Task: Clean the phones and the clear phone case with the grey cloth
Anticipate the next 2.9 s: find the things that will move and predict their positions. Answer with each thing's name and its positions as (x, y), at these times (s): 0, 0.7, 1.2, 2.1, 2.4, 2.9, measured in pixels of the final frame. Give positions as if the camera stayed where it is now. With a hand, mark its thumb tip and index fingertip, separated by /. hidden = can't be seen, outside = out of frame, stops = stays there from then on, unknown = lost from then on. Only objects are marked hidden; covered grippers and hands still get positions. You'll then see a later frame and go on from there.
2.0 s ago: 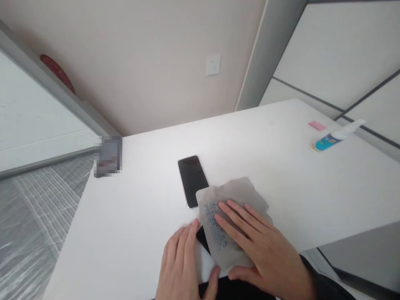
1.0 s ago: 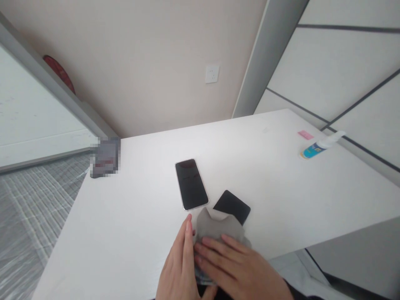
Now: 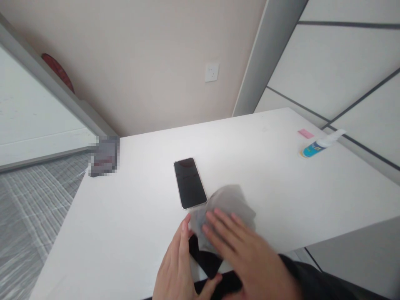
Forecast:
grey cleaning cloth: (224, 217) (225, 227) (217, 235) (224, 220) (220, 233) (226, 222)
right hand: (210, 280)/(202, 230) (211, 290)/(203, 229) (211, 285)/(199, 240) (214, 278)/(203, 232) (220, 273)/(204, 239) (216, 271)/(207, 228)

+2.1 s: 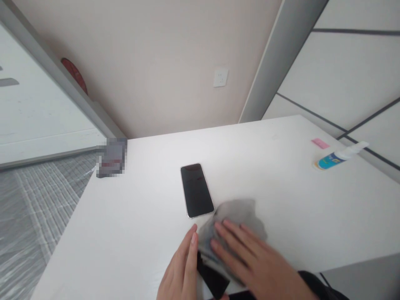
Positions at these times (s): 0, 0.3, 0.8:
grey cleaning cloth: (233, 233) (228, 248) (235, 236)
right hand: (221, 299)/(210, 246) (227, 294)/(211, 253) (223, 292)/(215, 241)

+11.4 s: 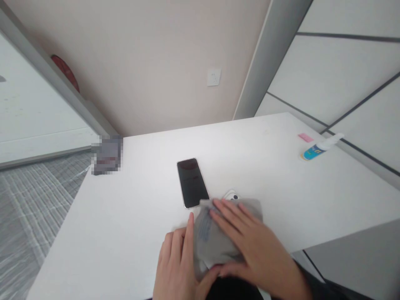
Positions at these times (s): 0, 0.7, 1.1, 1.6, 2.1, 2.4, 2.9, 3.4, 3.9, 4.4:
grey cleaning cloth: (225, 232) (236, 203) (223, 239) (246, 218) (240, 220) (239, 235) (232, 230) (232, 229) (221, 240) (248, 207)
left hand: (212, 258)/(192, 215) (203, 259)/(191, 217) (212, 260)/(192, 217) (211, 261)/(189, 217) (212, 260)/(192, 216) (213, 263)/(192, 218) (208, 258)/(193, 218) (206, 257)/(192, 215) (208, 258)/(194, 216) (209, 258)/(191, 215)
right hand: (211, 264)/(209, 215) (223, 252)/(225, 203) (215, 269)/(209, 226) (224, 278)/(223, 213) (214, 273)/(213, 219) (225, 267)/(219, 227) (215, 285)/(209, 225) (219, 290)/(211, 226) (218, 267)/(209, 223) (222, 257)/(221, 209)

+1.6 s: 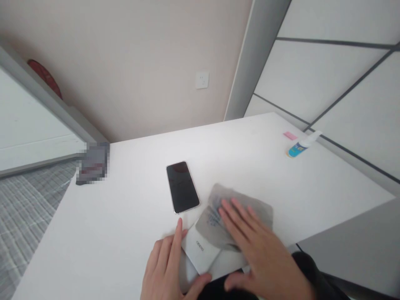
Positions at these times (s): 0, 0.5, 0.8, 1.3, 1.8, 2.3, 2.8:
grey cleaning cloth: (236, 218) (230, 220) (230, 236) (223, 231) (223, 231) (212, 243) (238, 207)
right hand: (216, 282)/(214, 215) (207, 278)/(204, 222) (218, 270)/(210, 230) (207, 290)/(200, 228) (212, 295)/(202, 229) (211, 271)/(199, 227) (214, 260)/(211, 211)

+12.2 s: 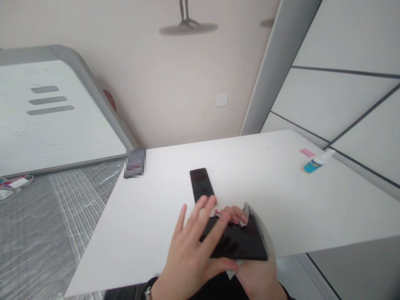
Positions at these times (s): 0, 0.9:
grey cleaning cloth: (261, 233) (201, 257)
white-backed Oppo smartphone: (234, 238) (174, 237)
left hand: (236, 264)/(224, 216) (112, 245)/(171, 202)
right hand: (237, 217)/(239, 226) (193, 256)/(194, 211)

